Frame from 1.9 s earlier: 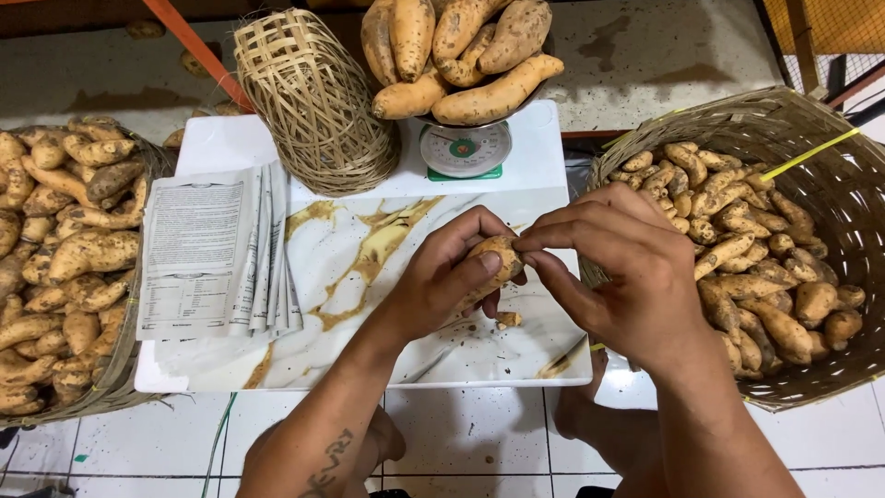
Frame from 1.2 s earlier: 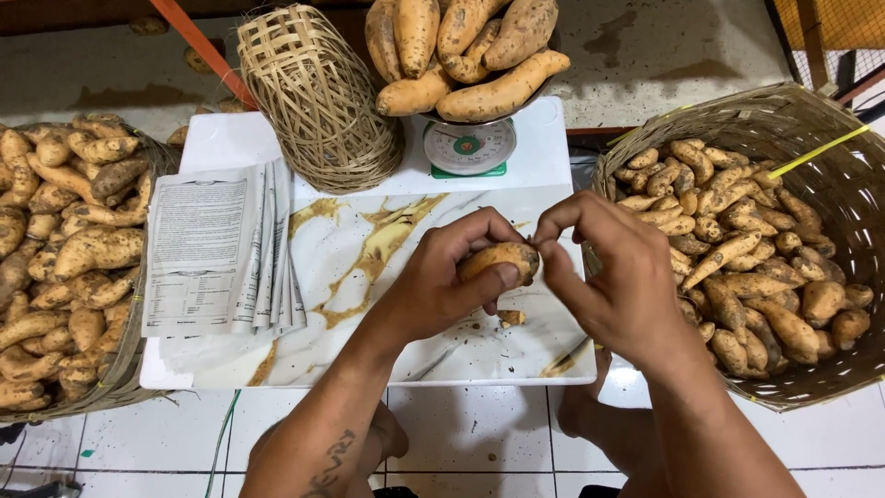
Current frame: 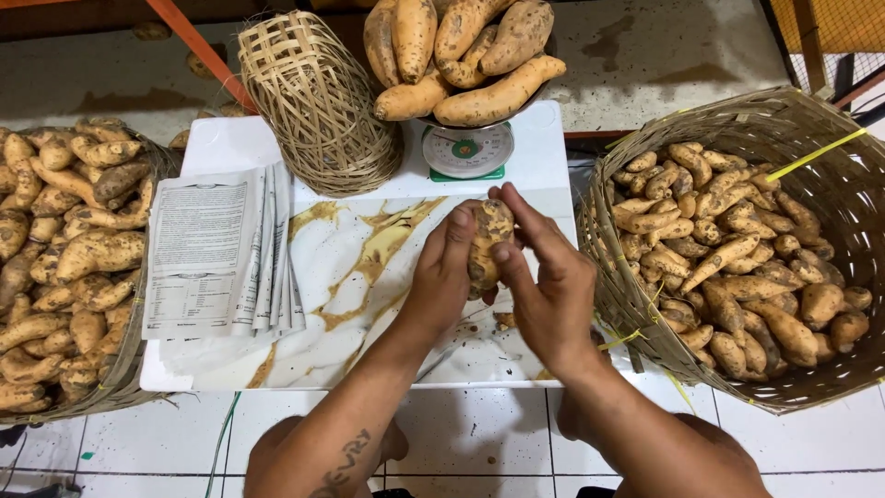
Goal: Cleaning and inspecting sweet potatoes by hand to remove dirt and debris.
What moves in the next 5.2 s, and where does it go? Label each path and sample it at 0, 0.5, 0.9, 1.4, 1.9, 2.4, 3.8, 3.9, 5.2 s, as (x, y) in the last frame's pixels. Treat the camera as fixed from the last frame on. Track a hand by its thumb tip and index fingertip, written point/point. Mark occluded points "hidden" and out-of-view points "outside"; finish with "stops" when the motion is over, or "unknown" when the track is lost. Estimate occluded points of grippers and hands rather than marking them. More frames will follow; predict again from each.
dirt-speckled orange sweet potato: (484, 248) (483, 250) (487, 253) (485, 252) (479, 252) (459, 240) (497, 248) (493, 252) (493, 259)
left hand: (461, 208)/(504, 217) (460, 211)/(505, 226) (455, 216)/(506, 237) (463, 224)/(502, 237) (472, 220)/(500, 230) (439, 199)/(444, 183) (515, 225)/(493, 183) (500, 212)/(499, 197) (466, 206)/(499, 196)
right hand: (506, 236)/(507, 198) (491, 240)/(496, 201) (497, 241)/(480, 201) (485, 239)/(481, 205) (487, 243)/(478, 194) (474, 255)/(472, 196) (538, 228)/(495, 218) (525, 237)/(491, 225) (504, 244)/(479, 256)

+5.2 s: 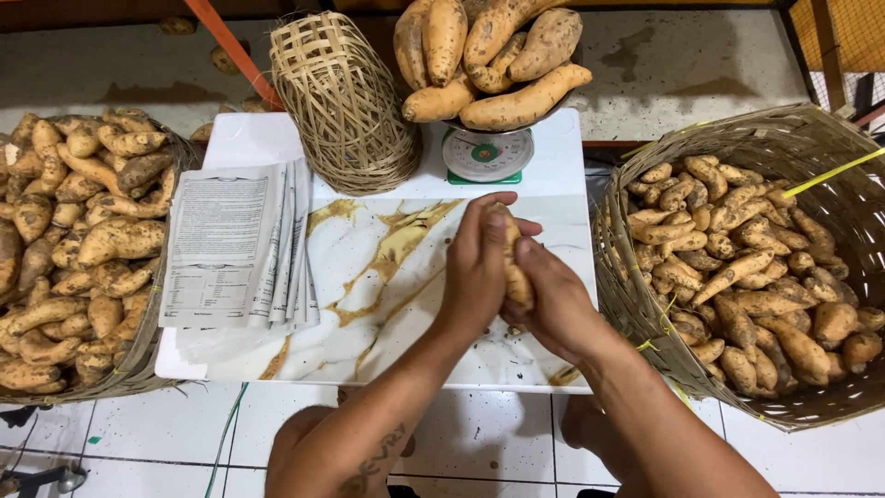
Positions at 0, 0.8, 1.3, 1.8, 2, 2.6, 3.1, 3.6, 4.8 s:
dirt-speckled orange sweet potato: (512, 263) (492, 253) (492, 239) (493, 247) (521, 276) (515, 270) (505, 254) (519, 259) (469, 255)
left hand: (489, 210)/(521, 201) (467, 201)/(501, 225) (494, 208)/(497, 198) (472, 224)/(486, 216) (506, 230)/(518, 218) (517, 242)/(514, 225) (500, 238)/(516, 228) (493, 226)/(512, 244) (450, 213)/(479, 220)
right hand: (522, 249)/(497, 260) (490, 270)/(470, 250) (498, 251)/(484, 280) (499, 259)/(520, 265) (520, 235)/(528, 203) (539, 217)/(497, 208) (501, 247)/(521, 188) (525, 227)/(511, 215) (479, 271)/(464, 213)

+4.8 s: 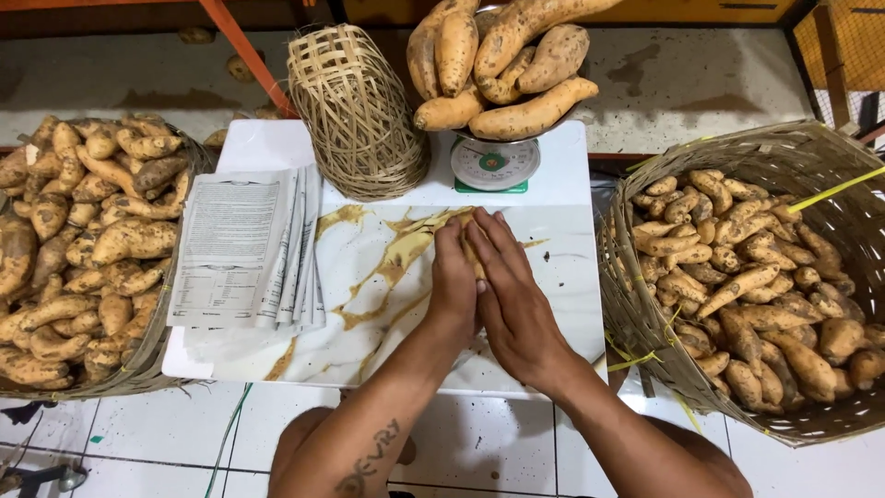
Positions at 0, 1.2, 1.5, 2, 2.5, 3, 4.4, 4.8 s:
dirt-speckled orange sweet potato: (473, 260) (524, 283) (495, 271) (495, 267) (498, 256) (507, 267) (517, 250) (500, 237)
left hand: (455, 218)/(483, 226) (515, 252)/(521, 251) (495, 234)/(501, 240) (495, 231)/(503, 235) (480, 215)/(501, 229) (493, 226)/(518, 237) (495, 220)/(514, 206) (472, 214)/(484, 192)
right hand: (483, 277)/(468, 219) (521, 241)/(493, 201) (500, 267)/(488, 217) (497, 271)/(501, 208) (509, 270)/(512, 204) (521, 239)/(531, 179) (505, 264)/(512, 200) (508, 273)/(516, 200)

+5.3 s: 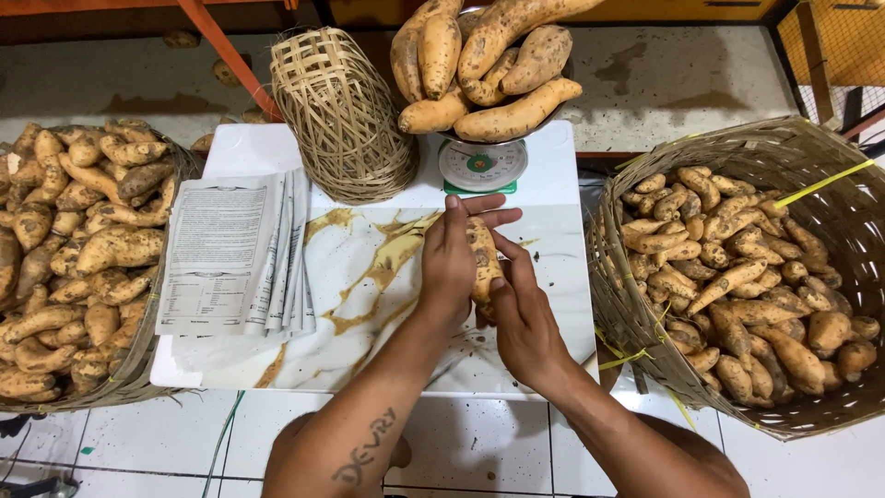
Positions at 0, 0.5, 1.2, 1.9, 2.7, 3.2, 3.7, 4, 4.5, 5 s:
dirt-speckled orange sweet potato: (483, 266) (503, 260) (496, 256) (494, 257) (557, 247) (491, 227) (512, 250) (535, 277) (489, 241) (499, 255)
left hand: (452, 201)/(501, 194) (499, 212)/(503, 202) (478, 200)/(508, 223) (450, 198)/(490, 212) (527, 242)/(544, 244) (473, 212)/(503, 223) (512, 238)/(528, 247) (516, 240)/(531, 242) (478, 210)/(493, 224) (498, 222)/(507, 224)
right hand: (503, 277)/(491, 233) (529, 245)/(497, 251) (516, 246)/(490, 284) (521, 230)/(494, 289) (584, 198)/(559, 219) (478, 285)/(491, 212) (525, 240)/(535, 187) (560, 217)/(535, 216) (476, 274)/(497, 206) (510, 251)/(530, 183)

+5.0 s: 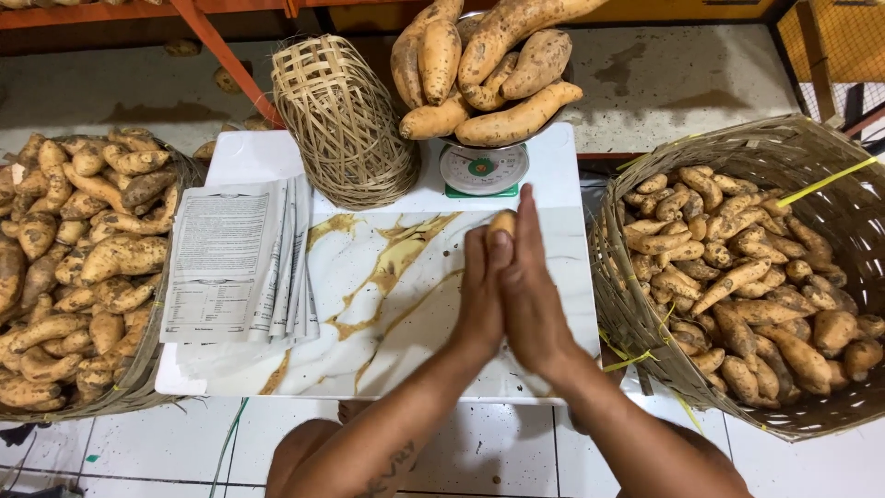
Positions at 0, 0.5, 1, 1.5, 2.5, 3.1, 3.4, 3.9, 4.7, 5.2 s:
dirt-speckled orange sweet potato: (501, 256) (513, 262) (511, 255) (512, 254) (510, 255) (487, 243) (516, 258) (508, 235) (487, 261) (513, 251)
left hand: (499, 223)/(508, 225) (500, 227)/(521, 237) (509, 222)/(512, 225) (517, 231)/(515, 238) (495, 223)/(500, 210) (475, 209)/(482, 206) (506, 221)/(510, 216) (464, 210)/(463, 190) (447, 202)/(478, 174) (538, 244)/(499, 187)
right hand: (511, 253)/(531, 184) (547, 232)/(537, 178) (512, 260)/(517, 197) (522, 250)/(513, 196) (529, 253)/(518, 208) (485, 279)/(483, 215) (495, 271)/(504, 207) (506, 252)/(523, 196) (508, 270)/(495, 225) (529, 245)/(515, 274)

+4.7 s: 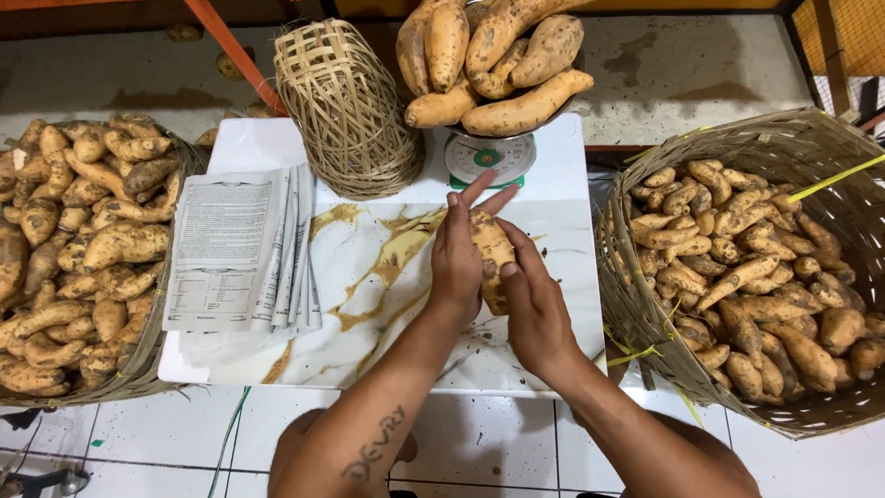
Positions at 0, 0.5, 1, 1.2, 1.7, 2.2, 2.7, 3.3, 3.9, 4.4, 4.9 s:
dirt-speckled orange sweet potato: (491, 259) (517, 249) (482, 263) (488, 254) (489, 258) (504, 252) (491, 233) (491, 245) (514, 273) (534, 275) (531, 274)
left hand: (451, 198)/(482, 170) (542, 242)/(503, 183) (429, 190)/(492, 226) (459, 197)/(500, 214) (448, 187)/(505, 220) (502, 211)/(507, 205) (441, 202)/(477, 201) (493, 247)/(505, 224) (493, 232)/(521, 237) (526, 237)/(528, 245) (518, 239)/(517, 249)
right hand: (511, 267)/(499, 222) (533, 243)/(518, 272) (499, 259)/(475, 275) (502, 247)/(478, 279) (519, 239)/(491, 290) (535, 232)/(504, 275) (520, 257)/(510, 229) (497, 273)/(502, 209) (524, 255)/(520, 195) (545, 222)/(511, 213) (548, 228)/(518, 185)

